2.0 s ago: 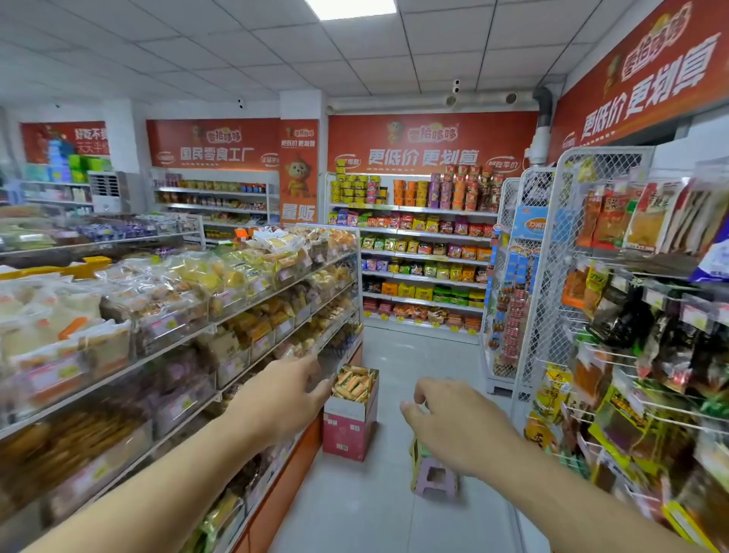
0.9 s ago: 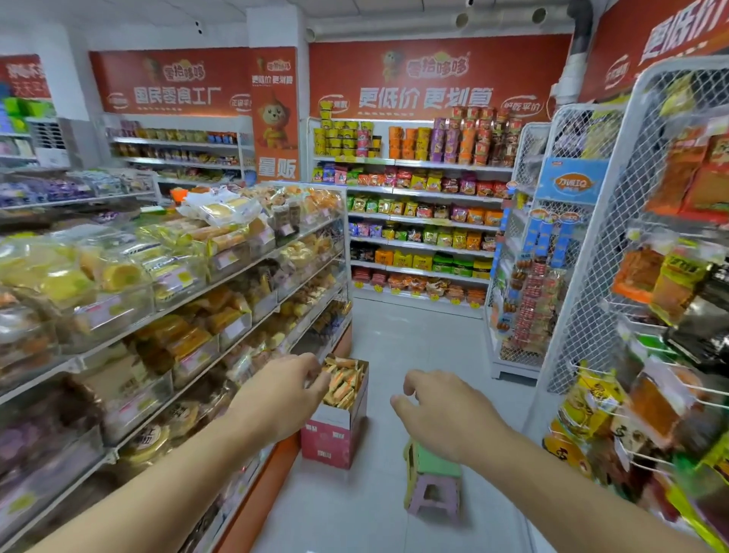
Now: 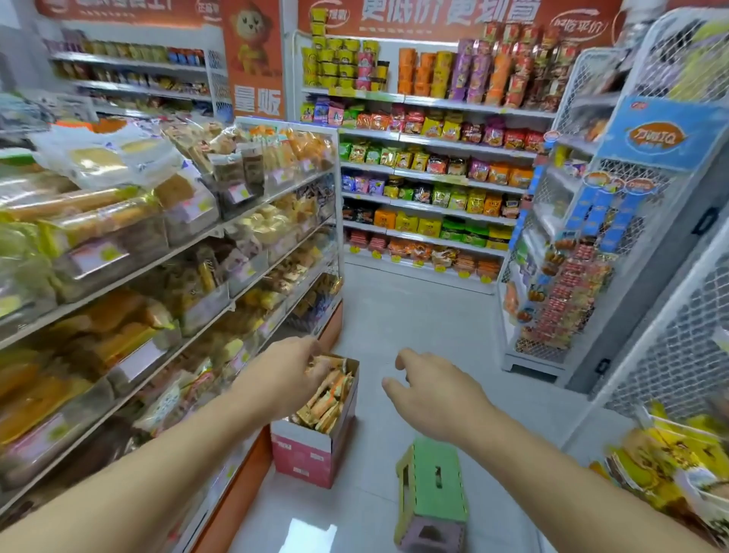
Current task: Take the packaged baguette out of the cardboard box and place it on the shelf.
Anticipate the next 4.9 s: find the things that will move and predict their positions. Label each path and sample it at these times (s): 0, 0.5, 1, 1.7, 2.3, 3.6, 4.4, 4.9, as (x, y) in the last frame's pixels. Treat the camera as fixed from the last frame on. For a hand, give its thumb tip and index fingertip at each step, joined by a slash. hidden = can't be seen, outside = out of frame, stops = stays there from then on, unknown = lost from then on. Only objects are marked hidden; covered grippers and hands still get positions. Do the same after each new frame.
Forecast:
wrapped waffle bread with orange stripe: hidden hidden hidden hidden (296, 367) (315, 399) (291, 400) (296, 402)
wrapped waffle bread with orange stripe: hidden hidden hidden hidden (301, 352) (318, 378) (307, 383) (310, 383)
left hand: (330, 356)/(323, 358) (318, 293)/(311, 297) (305, 263)/(301, 268) (275, 296)/(271, 302) (297, 361)/(291, 363) (321, 402)/(312, 400) (296, 403)/(285, 402) (303, 403)/(290, 404)
right hand: (386, 374)/(401, 370) (360, 289)/(370, 292) (331, 258)/(338, 262) (296, 282)/(295, 284) (304, 348)/(301, 349) (326, 376)/(321, 375) (308, 373)/(309, 375) (314, 371)/(311, 376)

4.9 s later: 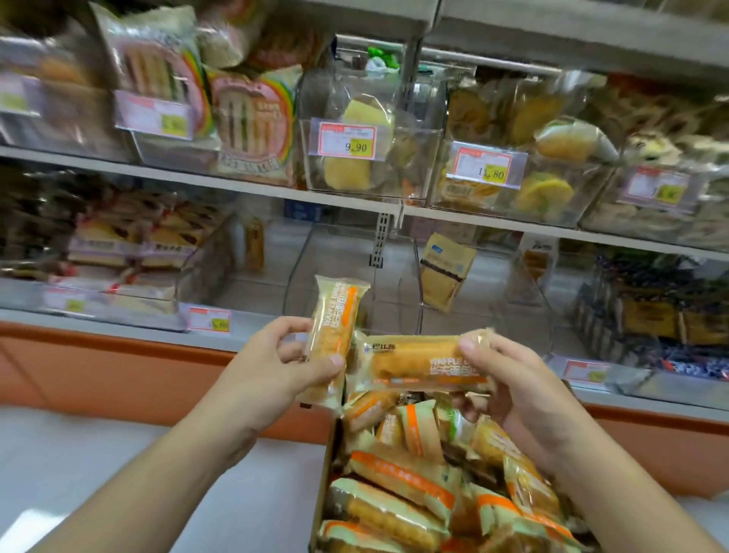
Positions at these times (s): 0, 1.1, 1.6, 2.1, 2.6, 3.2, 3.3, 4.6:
wrapped waffle bread with orange stripe: (333, 339) (216, 266) (198, 252) (216, 248) (246, 257) (270, 244) stops
wrapped waffle bread with orange stripe: (419, 360) (252, 283) (232, 278) (235, 289) (284, 244) (290, 249) stops
left hand: (342, 364)/(328, 331) (231, 288)/(216, 259) (210, 266)/(197, 245) (220, 275)/(210, 241) (233, 257)/(225, 251) (260, 237)/(261, 216) (256, 238)/(248, 219) (273, 261)/(271, 243)
right hand: (460, 347)/(448, 360) (250, 250)/(255, 234) (233, 281)/(245, 270) (230, 253)/(241, 244) (286, 236)/(290, 228) (299, 240)/(298, 229) (301, 240)/(297, 223) (303, 251)/(299, 230)

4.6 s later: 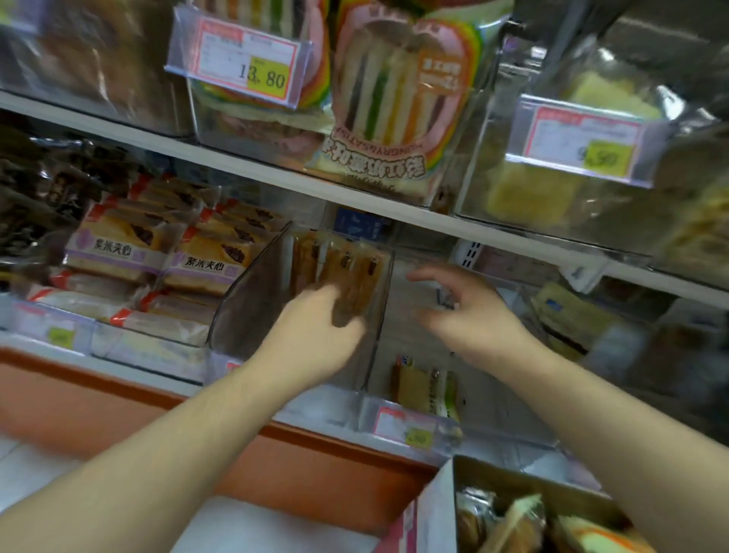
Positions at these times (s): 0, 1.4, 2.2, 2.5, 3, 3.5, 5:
wrapped waffle bread with orange stripe: hidden outside outside outside (645, 536) outside (281, 354)
wrapped waffle bread with orange stripe: hidden outside outside outside outside outside (335, 386)
left hand: (364, 313)/(358, 282) outside/(600, 527) outside outside outside/(585, 504) outside (324, 434)/(316, 362)
right hand: (410, 304)/(404, 270) outside outside outside outside outside (360, 357)/(376, 313)

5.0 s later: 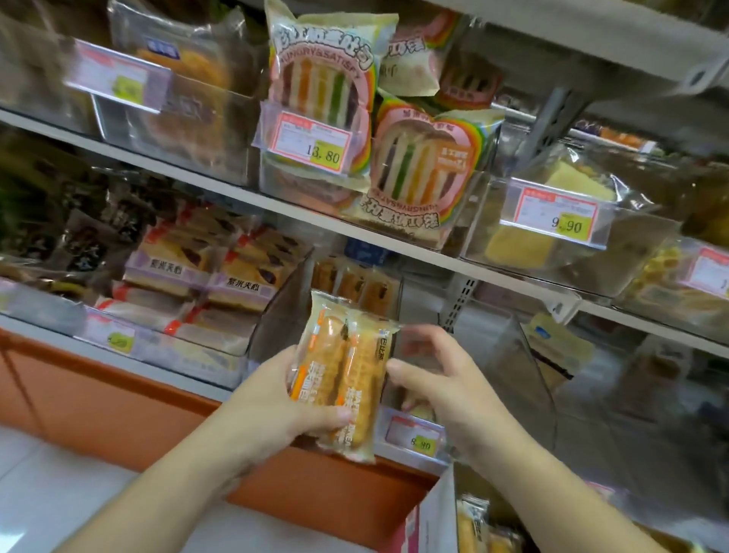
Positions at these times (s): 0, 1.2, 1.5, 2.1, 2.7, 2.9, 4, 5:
wrapped waffle bread with orange stripe: (320, 359) (343, 302) (343, 302) (344, 306) stops
wrapped waffle bread with orange stripe: (362, 385) (364, 317) stops
left hand: (353, 422)/(345, 367) (344, 301)/(339, 302) (341, 303)/(335, 301) (351, 323)/(347, 307) outside outside (545, 542)/outside (564, 538)/(554, 545)
right hand: (382, 363)/(393, 330) (370, 309)/(376, 295) (375, 305)/(379, 292) (381, 323)/(396, 290) outside outside outside outside/(663, 528)

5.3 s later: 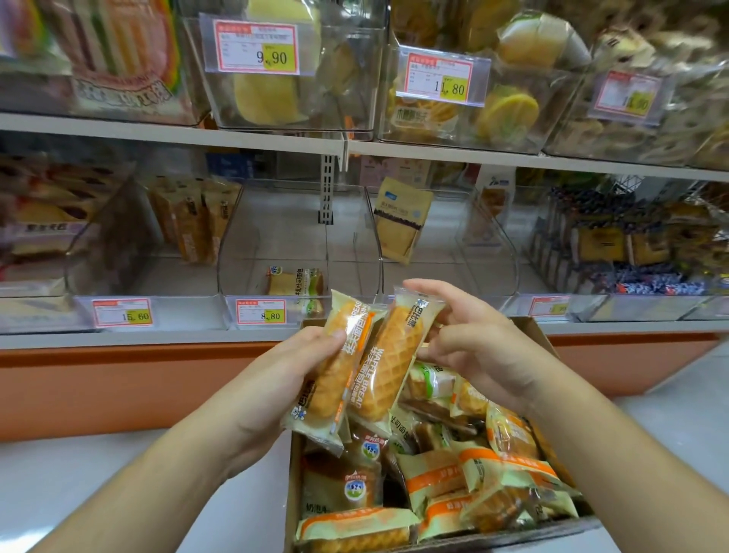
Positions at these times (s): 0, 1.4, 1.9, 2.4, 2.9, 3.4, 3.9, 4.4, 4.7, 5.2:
wrapped waffle bread with orange stripe: (334, 368) (274, 357) (110, 285) (73, 260) (48, 251) (49, 253) (86, 238) (148, 230) (160, 235) (155, 234)
wrapped waffle bread with orange stripe: (391, 357) (319, 352) (137, 284) (107, 234) (131, 217) (138, 214) hidden hidden hidden hidden
left hand: (349, 333)/(357, 341) (277, 293)/(301, 311) (155, 287)/(151, 261) (101, 245)/(90, 243) (70, 233)/(50, 233) (69, 232)/(47, 234) (105, 239)/(93, 221) (96, 253)/(62, 219) (93, 251)/(59, 218) (87, 250)/(57, 219)
right hand: (421, 349)/(403, 288) (329, 324)/(326, 297) (168, 277)/(172, 241) (119, 225)/(140, 192) (149, 212)/(145, 187) (152, 219)/(155, 175) (59, 222)/(55, 194) (130, 220)/(129, 193) (148, 224)/(140, 192) (134, 229)/(139, 189)

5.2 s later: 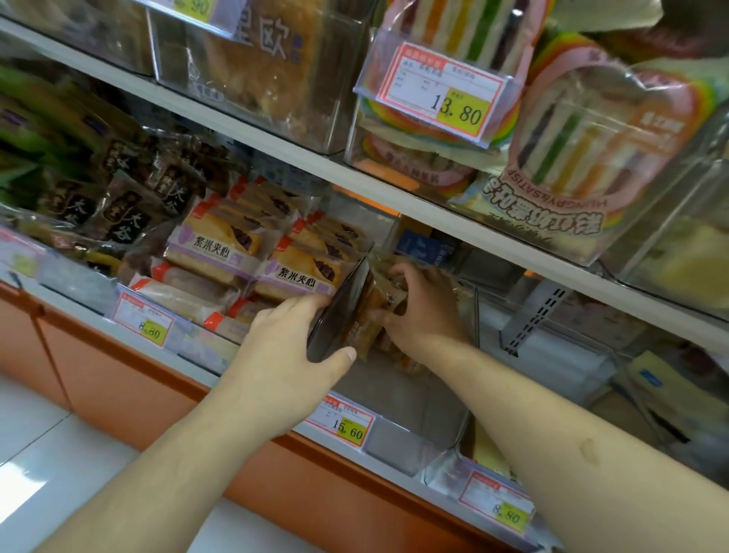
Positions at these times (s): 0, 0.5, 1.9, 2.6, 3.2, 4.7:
left hand: (353, 340)/(331, 286) (522, 441)/(499, 356) outside outside outside outside
right hand: (368, 309)/(389, 268) (519, 438)/(528, 382) outside outside outside outside

